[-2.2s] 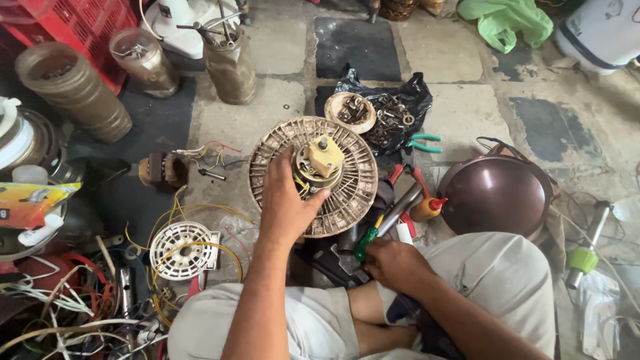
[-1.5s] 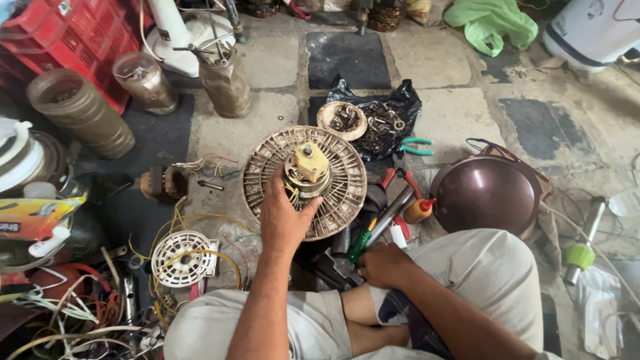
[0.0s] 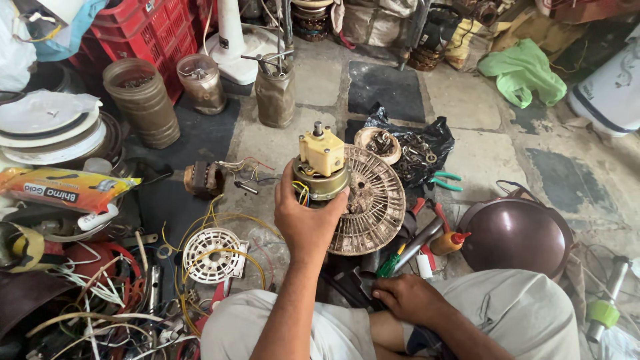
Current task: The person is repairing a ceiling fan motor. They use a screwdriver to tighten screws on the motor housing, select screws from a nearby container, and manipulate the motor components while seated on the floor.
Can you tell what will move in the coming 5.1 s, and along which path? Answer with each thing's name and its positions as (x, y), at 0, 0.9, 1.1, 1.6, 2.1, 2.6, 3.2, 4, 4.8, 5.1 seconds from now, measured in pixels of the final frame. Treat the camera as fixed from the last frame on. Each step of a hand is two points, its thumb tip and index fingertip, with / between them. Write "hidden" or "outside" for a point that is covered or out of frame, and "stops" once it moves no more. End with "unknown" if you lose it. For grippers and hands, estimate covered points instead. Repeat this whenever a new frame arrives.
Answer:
fan motor with cream gearbox: (321, 170) (319, 169) (321, 170) (333, 173) (333, 173) (351, 179) (381, 192) (329, 174) (337, 177) (334, 180)
yellow-handled screwdriver: hidden hidden hidden hidden (403, 284) (407, 261) (464, 228) (496, 206) (400, 267) (398, 260)
left hand: (343, 190)/(295, 161) (339, 190)/(309, 162) (341, 194)/(314, 160) (354, 200)/(324, 162) (355, 200)/(315, 162) (360, 197)/(319, 162) (366, 213)/(362, 183) (351, 195)/(320, 165) (352, 200)/(346, 175) (349, 198)/(342, 177)
right hand: (376, 295)/(377, 291) (378, 296)/(375, 289) (378, 296)/(377, 292) (377, 299)/(376, 293) (402, 265)/(397, 267) (410, 271)/(408, 252) (472, 239)/(473, 225) (509, 224)/(493, 209) (397, 229)/(385, 246) (395, 223)/(386, 232)

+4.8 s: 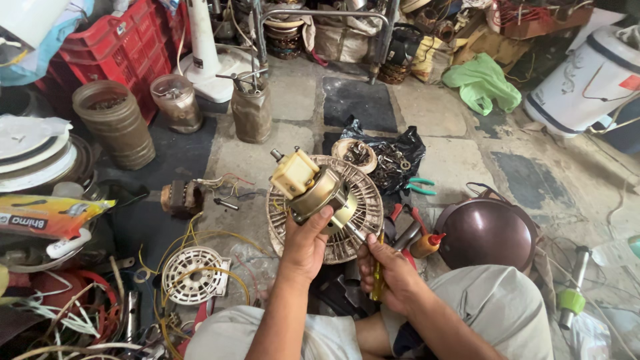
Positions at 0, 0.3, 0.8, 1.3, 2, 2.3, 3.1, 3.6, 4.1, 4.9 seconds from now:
fan motor with cream gearbox: (313, 190) (310, 192) (305, 194) (301, 193) (299, 191) (304, 192) (295, 201) (294, 194) (291, 195) (311, 197)
yellow-handled screwdriver: (378, 272) (376, 266) (368, 272) (369, 273) (370, 278) (369, 289) hidden hidden hidden (365, 276)
left hand: (328, 210)/(321, 187) (325, 209)/(317, 189) (316, 208)/(309, 187) (311, 206)/(309, 189) (302, 204)/(318, 194) (307, 208)/(329, 197) (285, 205)/(308, 197) (294, 200)/(309, 190) (290, 203)/(304, 191) (328, 214)/(318, 193)
right hand: (373, 236)/(363, 254) (371, 231)/(363, 240) (365, 234)/(360, 239) (369, 227)/(356, 248) (370, 226)/(362, 243) (367, 228)/(371, 252) (360, 228)/(362, 223) (359, 219)/(354, 238) (360, 227)/(363, 223) (365, 242)/(365, 236)

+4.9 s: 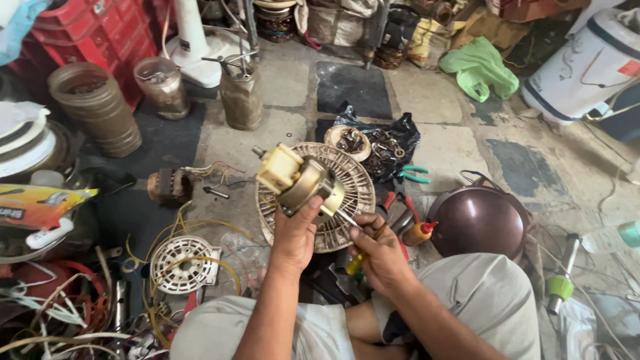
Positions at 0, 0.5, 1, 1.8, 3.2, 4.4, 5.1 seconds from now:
fan motor with cream gearbox: (301, 182) (306, 181) (316, 184) (318, 186) (320, 185) (321, 183) (350, 204)
yellow-handled screwdriver: (356, 262) (391, 179) (367, 148) (355, 153) (377, 130) (406, 242) (371, 262)
left hand: (318, 200)/(308, 178) (336, 206)/(293, 166) (341, 208)/(293, 166) (343, 211)/(300, 166) (345, 214)/(302, 169) (341, 212)/(304, 169) (349, 225)/(331, 178)
right hand: (357, 228)/(357, 222) (386, 188)/(382, 167) (373, 143)/(373, 107) (358, 152)/(343, 117) (381, 137)/(360, 117) (397, 204)/(397, 201) (373, 226)/(362, 230)

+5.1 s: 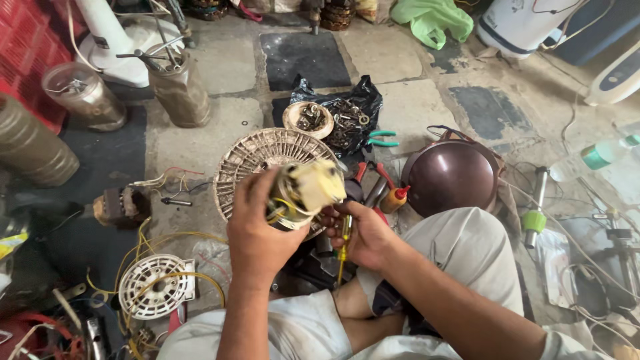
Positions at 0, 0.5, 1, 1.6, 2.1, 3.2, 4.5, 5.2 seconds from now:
fan motor with cream gearbox: (303, 192) (256, 173) (260, 176) (269, 176) (284, 185) (295, 198) (303, 205) (298, 198)
yellow-handled screwdriver: (344, 243) (370, 256) (375, 307) (398, 243) (363, 186) (344, 176) (359, 188) (369, 177)
left hand: (307, 215)/(274, 168) (279, 205)/(236, 161) (283, 212)/(249, 164) (288, 213)/(256, 167) (292, 228)/(265, 169) (298, 245)/(284, 178) (303, 256)/(295, 182) (303, 244)/(284, 173)
right hand: (340, 206)/(329, 212) (360, 219)/(353, 223) (369, 272)/(357, 278) (402, 210)/(397, 231) (370, 196)/(356, 181) (354, 181)/(332, 173) (371, 195)/(358, 179) (383, 179)/(366, 169)

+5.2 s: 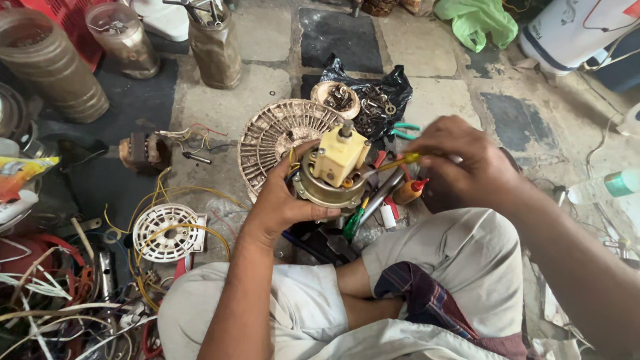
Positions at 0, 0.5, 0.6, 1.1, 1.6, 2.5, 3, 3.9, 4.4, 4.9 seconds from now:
fan motor with cream gearbox: (333, 170) (328, 165) (328, 165) (330, 161) (315, 146) (250, 140) (239, 143) (273, 142) (306, 147) (300, 148)
yellow-handled screwdriver: (408, 159) (397, 180) (394, 181) (385, 161) (393, 167) (385, 247) (364, 252) (341, 267) hidden hidden
left hand: (333, 214)/(320, 144) (338, 207)/(314, 139) (338, 207)/(315, 140) (339, 196)/(312, 136) (334, 183)/(296, 130) (285, 165)/(228, 129) (279, 164)/(216, 134) (308, 154)/(258, 120) (324, 163)/(290, 124) (308, 185)/(266, 145)
right hand: (421, 163)/(407, 150) (412, 188)/(404, 171) (409, 187)/(401, 172) (395, 163)/(392, 151) (376, 178)/(376, 172) (373, 263)/(364, 258) (353, 268)/(347, 275) (334, 274)/(332, 278) unknown

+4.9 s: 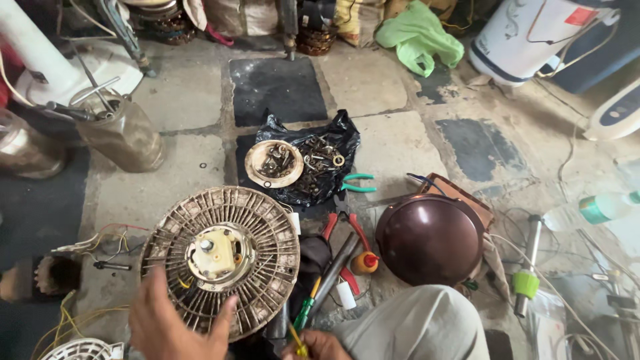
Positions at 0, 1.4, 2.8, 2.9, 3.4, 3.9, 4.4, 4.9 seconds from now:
left hand: (230, 304)/(167, 274) (315, 252)/(319, 242) stops

